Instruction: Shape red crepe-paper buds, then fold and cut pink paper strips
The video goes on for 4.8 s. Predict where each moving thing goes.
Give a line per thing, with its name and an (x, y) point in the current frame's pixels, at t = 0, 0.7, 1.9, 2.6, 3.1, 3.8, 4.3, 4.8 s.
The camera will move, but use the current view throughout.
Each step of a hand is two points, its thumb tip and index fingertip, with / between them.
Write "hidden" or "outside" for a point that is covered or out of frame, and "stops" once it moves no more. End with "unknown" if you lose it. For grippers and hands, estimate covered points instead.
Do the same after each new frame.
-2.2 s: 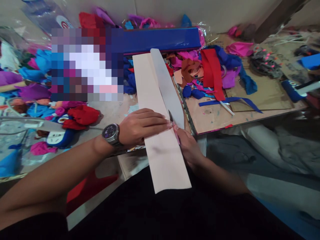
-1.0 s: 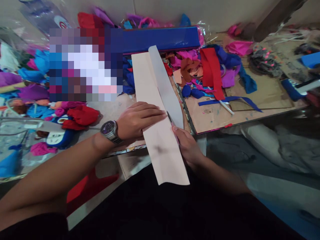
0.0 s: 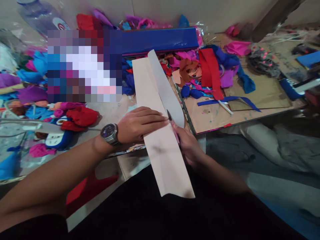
pale pink crepe paper sheet: (161, 121) (161, 120) (161, 122) (162, 122) (162, 124) (162, 124) (163, 128) (163, 127)
left hand: (158, 132)/(172, 126) (158, 124)/(170, 115) (158, 126)/(171, 116) (158, 124)/(169, 113) (158, 124)/(170, 115) (158, 125)/(171, 117) (158, 130)/(173, 120) (156, 124)/(171, 115)

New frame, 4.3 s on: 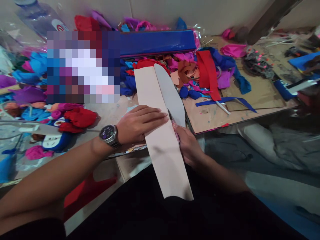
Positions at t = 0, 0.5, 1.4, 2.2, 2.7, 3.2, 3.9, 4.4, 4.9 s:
pale pink crepe paper sheet: (162, 128) (162, 128) (162, 125) (163, 126) (162, 124) (162, 121) (159, 110) (154, 108) (150, 106)
pink-handled scissors: (174, 125) (174, 127) (180, 155) (174, 127) (172, 126) (174, 126) (170, 138) (167, 135) (166, 134)
left hand: (158, 130)/(172, 120) (155, 124)/(170, 115) (154, 121)/(167, 110) (157, 126)/(169, 115) (157, 128)/(168, 117) unknown
right hand: (171, 122)/(168, 131) (171, 123)/(166, 130) (172, 138)/(173, 152) (173, 123)/(166, 128) (171, 119)/(166, 127) (174, 123)/(167, 127) (169, 136)/(167, 142) (167, 134)/(160, 138) (165, 136)/(158, 133)

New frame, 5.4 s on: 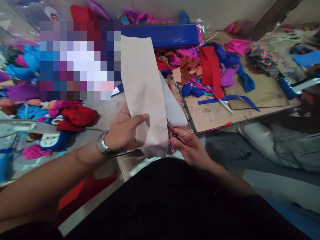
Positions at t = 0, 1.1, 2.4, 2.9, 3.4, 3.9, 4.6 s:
pink-handled scissors: (170, 136) (169, 133) (170, 129) (169, 129) (169, 128) (170, 126) (170, 124)
left hand: (149, 115)/(146, 94) (147, 115)/(139, 97) (149, 116)/(142, 100) stops
right hand: (169, 138)/(163, 134) (169, 136)/(170, 147) (170, 132)/(166, 136) (168, 131)/(167, 138) (168, 131)/(166, 136) (168, 127)/(162, 124) unknown

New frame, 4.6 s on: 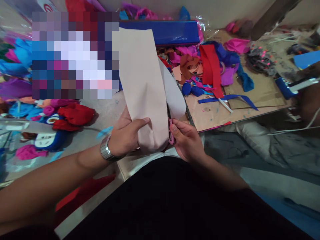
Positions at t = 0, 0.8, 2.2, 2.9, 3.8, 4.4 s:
pale pink crepe paper sheet: (149, 91) (148, 91) (149, 83) (148, 87) stops
pink-handled scissors: (171, 124) (171, 122) (169, 125) (166, 131) stops
left hand: (151, 119)/(143, 100) (150, 122)/(144, 103) (150, 103)/(150, 99) (147, 101)/(142, 91) stops

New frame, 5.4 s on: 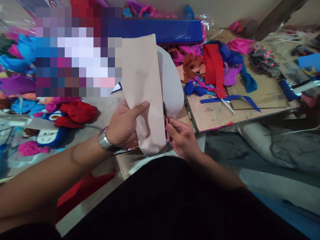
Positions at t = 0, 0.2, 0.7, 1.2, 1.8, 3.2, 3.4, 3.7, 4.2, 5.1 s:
pale pink crepe paper sheet: (151, 91) (151, 91) (151, 89) (152, 91) (151, 96) (154, 106) (153, 109) (155, 109) (158, 112) (160, 111)
pink-handled scissors: (166, 125) (166, 125) (166, 124) (170, 122) hidden (213, 125) (198, 74) (186, 70) (186, 71) (192, 77)
left hand: (152, 102)/(148, 93) (153, 102)/(148, 95) (153, 102)/(149, 95) (154, 104)/(150, 95) (153, 99)/(141, 84) (136, 85)/(136, 76) (139, 86)/(125, 62) (140, 86)/(128, 67) (139, 83)/(134, 76) (155, 107)/(151, 89)
right hand: (165, 124)/(158, 119) (165, 124)/(158, 119) (165, 125)/(158, 119) (170, 118)/(164, 119) unknown

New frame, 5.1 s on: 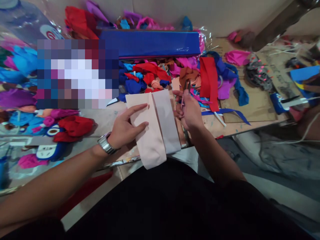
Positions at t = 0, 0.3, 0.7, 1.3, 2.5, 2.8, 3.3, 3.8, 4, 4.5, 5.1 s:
pale pink crepe paper sheet: (154, 127) (150, 127) (149, 123) (148, 124) (149, 124) (148, 124) (148, 123) (150, 123) (152, 124) (156, 123) (155, 120)
pink-handled scissors: (185, 99) (180, 128) (171, 156) (168, 151) (163, 146) (164, 145) (166, 153) (166, 152) (166, 151) (170, 152) (172, 152)
left hand: (149, 124)/(146, 106) (149, 123)/(147, 106) (148, 125)/(143, 107) (148, 126)/(145, 106) (151, 127)/(148, 105) (151, 127)/(147, 105) (147, 124)/(141, 101) (148, 126)/(142, 98) (150, 127)/(144, 98) (154, 132)/(147, 98) (159, 131)/(150, 99)
right hand: (184, 89)/(175, 95) (183, 124)/(170, 125) (170, 153)/(163, 156) (164, 153)/(165, 146) (157, 145)/(171, 147) (158, 143)/(170, 146) (162, 156)/(166, 153) (163, 160)/(161, 146) (165, 160)/(161, 147) (169, 159)/(162, 145) (169, 154)/(164, 145)

